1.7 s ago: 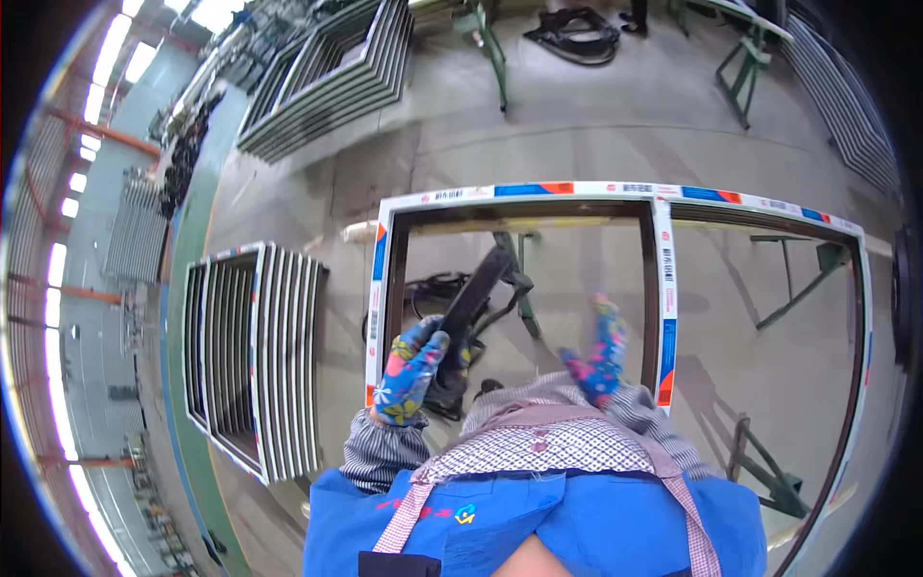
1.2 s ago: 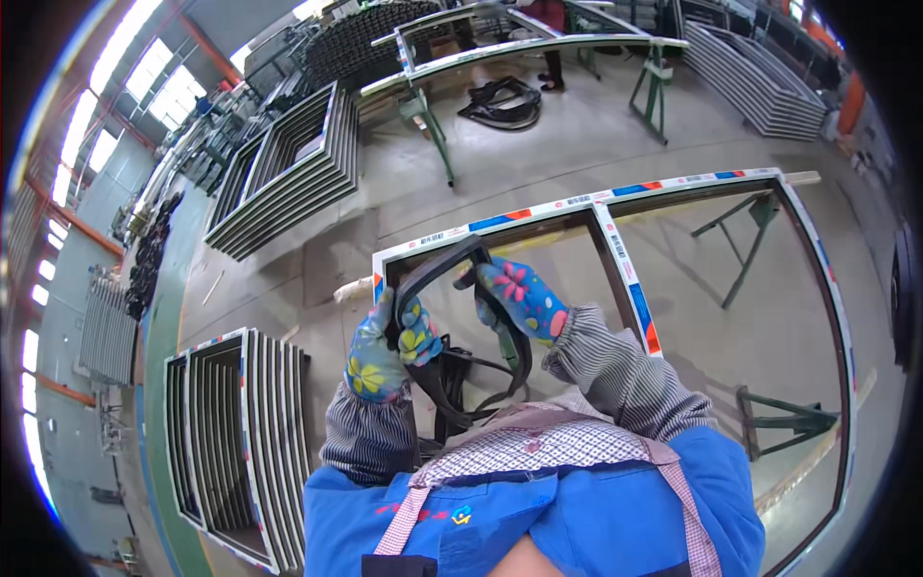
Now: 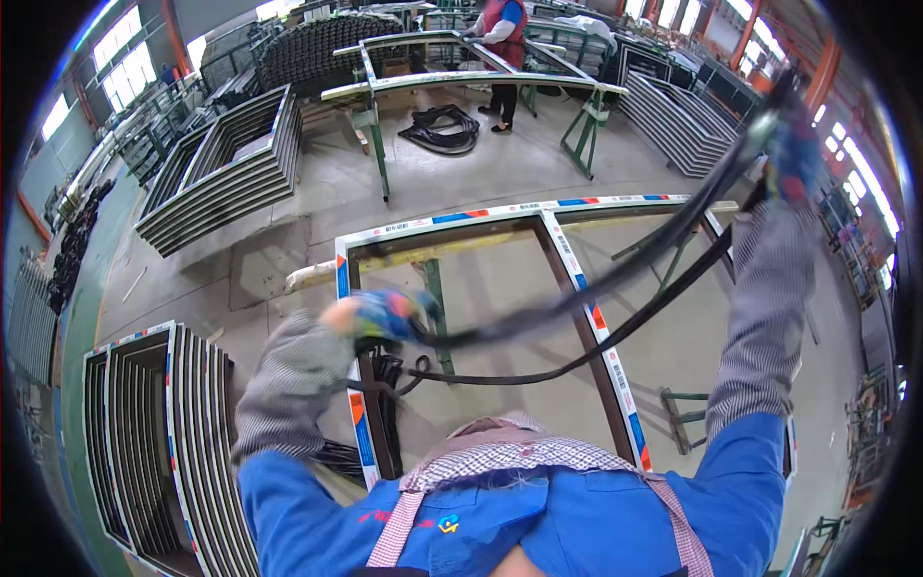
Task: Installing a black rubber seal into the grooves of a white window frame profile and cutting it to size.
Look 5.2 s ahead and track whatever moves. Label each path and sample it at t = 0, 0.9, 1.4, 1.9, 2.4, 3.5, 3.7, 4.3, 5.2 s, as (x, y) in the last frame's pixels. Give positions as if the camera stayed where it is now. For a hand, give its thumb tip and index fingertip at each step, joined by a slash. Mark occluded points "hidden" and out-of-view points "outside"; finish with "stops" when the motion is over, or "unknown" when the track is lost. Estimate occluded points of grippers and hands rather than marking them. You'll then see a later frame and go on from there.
black rubber seal loop: (584, 296) (474, 390) (422, 395) (417, 280) (422, 286) (429, 251) (436, 249) (413, 251) (375, 261)
left hand: (408, 338)/(429, 316) (343, 396)/(334, 385) (359, 377)/(368, 374) (387, 339)/(424, 344) (393, 347)/(399, 351) (412, 252)/(414, 257) (415, 246)/(414, 249) (413, 247)/(414, 251) (376, 272)/(375, 273)
right hand: (792, 108)/(781, 107) (637, 433)/(626, 407) (507, 388)/(494, 363) (520, 276)/(520, 277) (516, 272)/(519, 277) (486, 245)/(493, 251) (484, 243)/(493, 250) (444, 241)/(433, 214) (415, 248)/(409, 233)

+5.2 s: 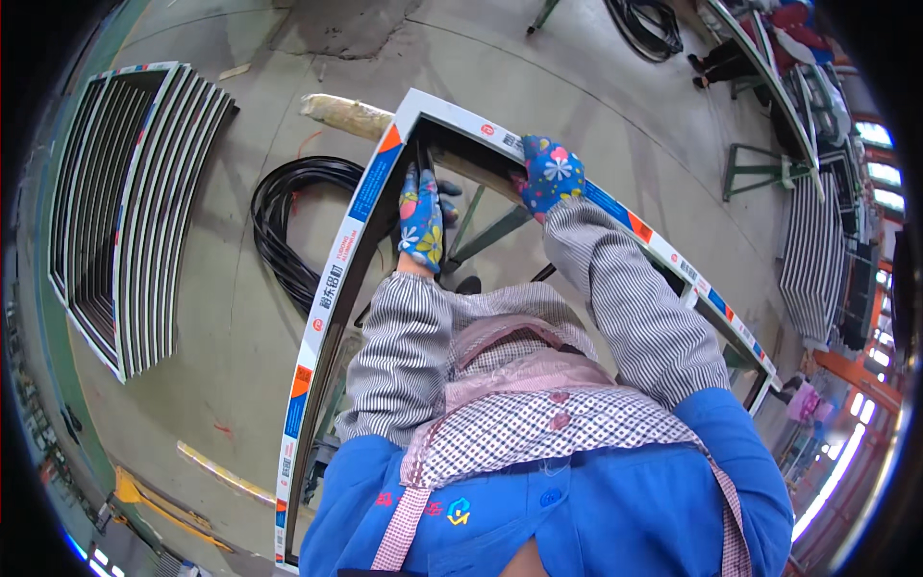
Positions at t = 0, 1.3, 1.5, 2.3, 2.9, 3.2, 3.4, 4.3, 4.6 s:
black rubber seal loop: (440, 150) (418, 156) (423, 155) (435, 202) (360, 342) (329, 342) stops
left hand: (430, 174)/(429, 165) (421, 174)/(427, 172) (424, 172)/(425, 167) (400, 165)/(411, 169) (369, 469)/(349, 461) (344, 441)/(331, 447) (337, 425)/(327, 431) (335, 417)/(330, 416) (334, 416)/(333, 414)
right hand: (514, 174)/(523, 144) (443, 143)/(452, 113) (443, 142)/(455, 115) (448, 266)/(437, 259) (375, 240)/(354, 270) (348, 281)/(349, 282) (342, 273)/(343, 268) (349, 274)/(349, 264) (351, 274)/(349, 264)

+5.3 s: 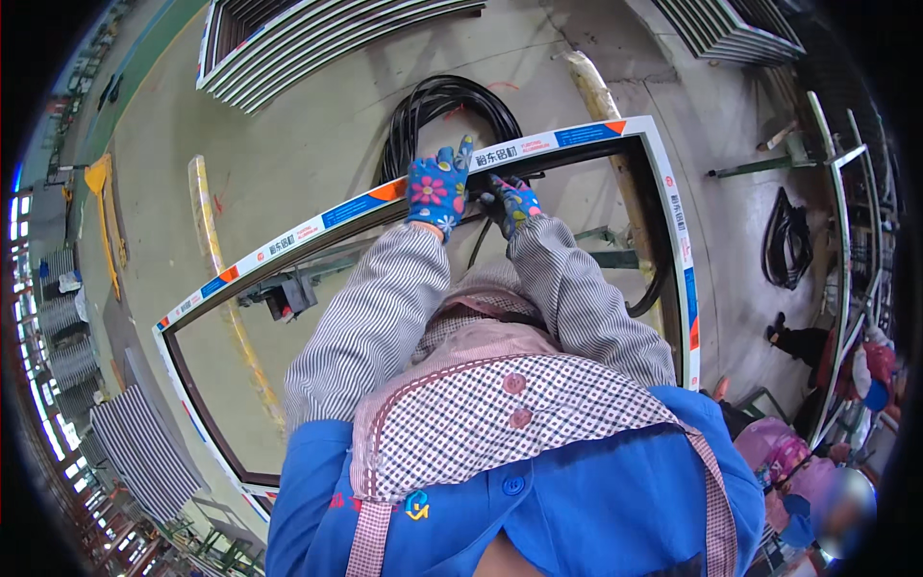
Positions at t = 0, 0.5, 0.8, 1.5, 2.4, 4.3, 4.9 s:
black rubber seal loop: (476, 185) (482, 184) (489, 182) (560, 161) (608, 173) (401, 319) (241, 389)
left hand: (460, 190)/(462, 146) (453, 183)/(464, 142) (462, 174)/(474, 137) (546, 149)/(549, 129) (613, 135)/(609, 133) (365, 329)/(364, 309) (349, 431)/(344, 421)
right hand: (491, 175)/(495, 173) (498, 180)/(489, 145) (508, 171)/(495, 139) (572, 148)/(561, 131) (614, 138)/(617, 133) (351, 329)/(352, 314) (202, 400)/(199, 408)

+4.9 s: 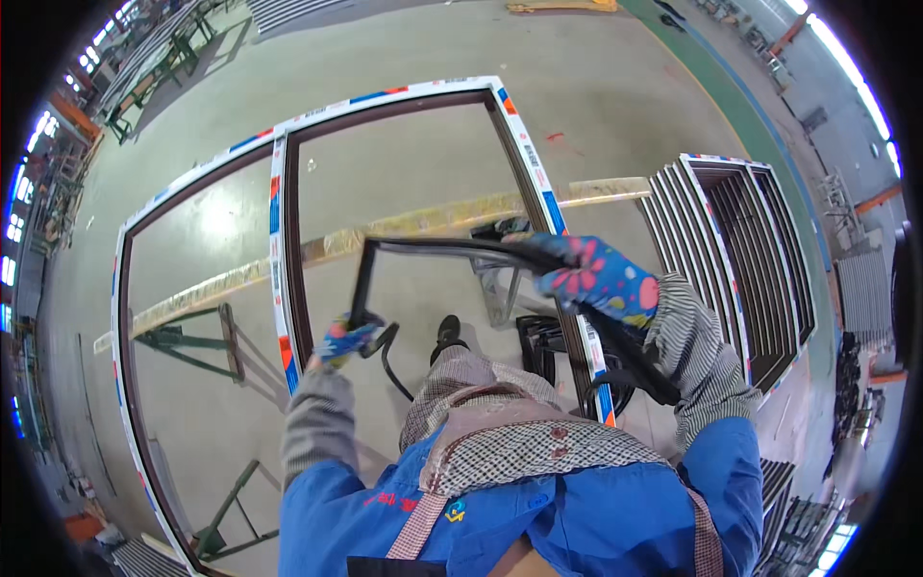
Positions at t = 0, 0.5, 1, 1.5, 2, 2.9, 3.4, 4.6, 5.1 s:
black rubber seal loop: (469, 250) outside (485, 108) (498, 111) (497, 122) (492, 121) (489, 110) stops
left hand: (372, 330)/(380, 321) (332, 1)/outside (437, 124)/(435, 129) (459, 113)/(458, 100) (513, 154)/(516, 162) (513, 150)/(515, 159) (458, 136)/(463, 140) (465, 114)/(470, 113) (463, 114)/(469, 118)
right hand: (539, 285)/(507, 243) (528, 119)/(527, 95) (503, 179)/(512, 166) (519, 187)/(529, 179) (507, 172)/(524, 173) (516, 167)/(535, 151) (513, 148)/(532, 143) (508, 127)/(526, 120) (502, 125)/(522, 119)

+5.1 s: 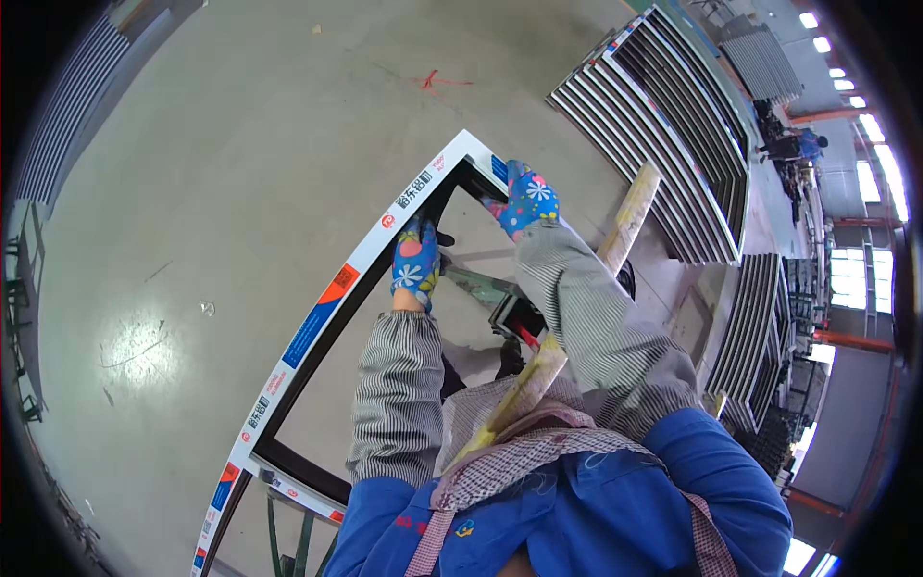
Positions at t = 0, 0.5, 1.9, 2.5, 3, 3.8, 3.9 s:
black rubber seal loop: (456, 180) (455, 180) (305, 360) (302, 357) (308, 361) (302, 380) (299, 369)
left hand: (429, 219)/(429, 208) (435, 223)/(434, 211) (303, 434)/(290, 426) (292, 404)/(295, 400) (332, 311)/(309, 290) (339, 275)/(330, 269) (340, 272)/(330, 265)
right hand: (490, 200)/(509, 173) (478, 171)/(492, 155) (346, 286)/(341, 303) (348, 288)/(345, 277) (362, 269)/(355, 262) (355, 254)/(334, 240) (360, 247)/(336, 236)

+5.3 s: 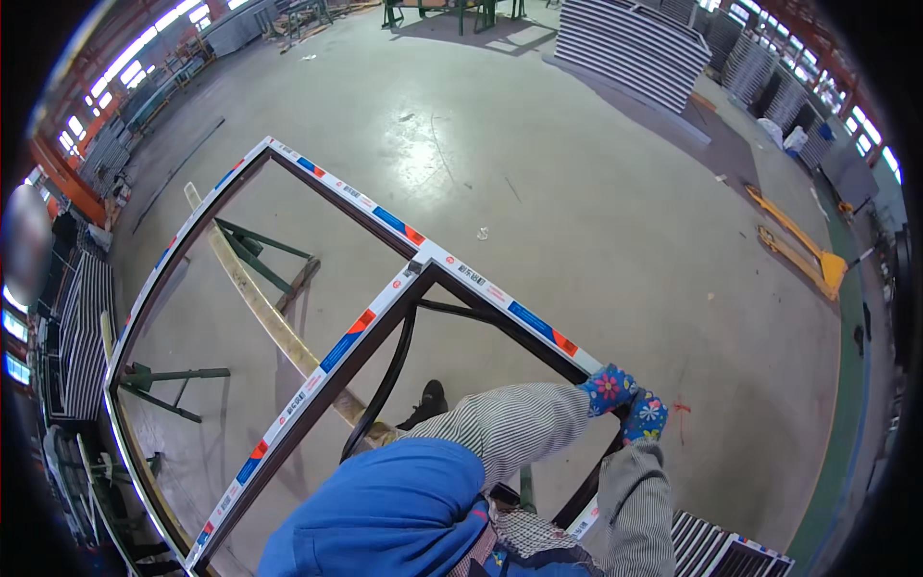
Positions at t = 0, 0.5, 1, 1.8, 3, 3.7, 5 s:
black rubber seal loop: (498, 323) (488, 320) (422, 317) (440, 292) (436, 292) (377, 390) (336, 398)
left hand: (624, 397)/(626, 392) (628, 398)/(633, 392) (404, 381)/(409, 372) (423, 342)/(429, 330) (429, 309)/(434, 317) (350, 454)/(360, 447) (321, 432)/(312, 430)
right hand: (626, 406)/(636, 398) (630, 405)/(641, 396) (479, 337)/(471, 303) (495, 321)/(482, 296) (452, 287)/(469, 258) (389, 350)/(377, 359) (362, 364)/(363, 356)

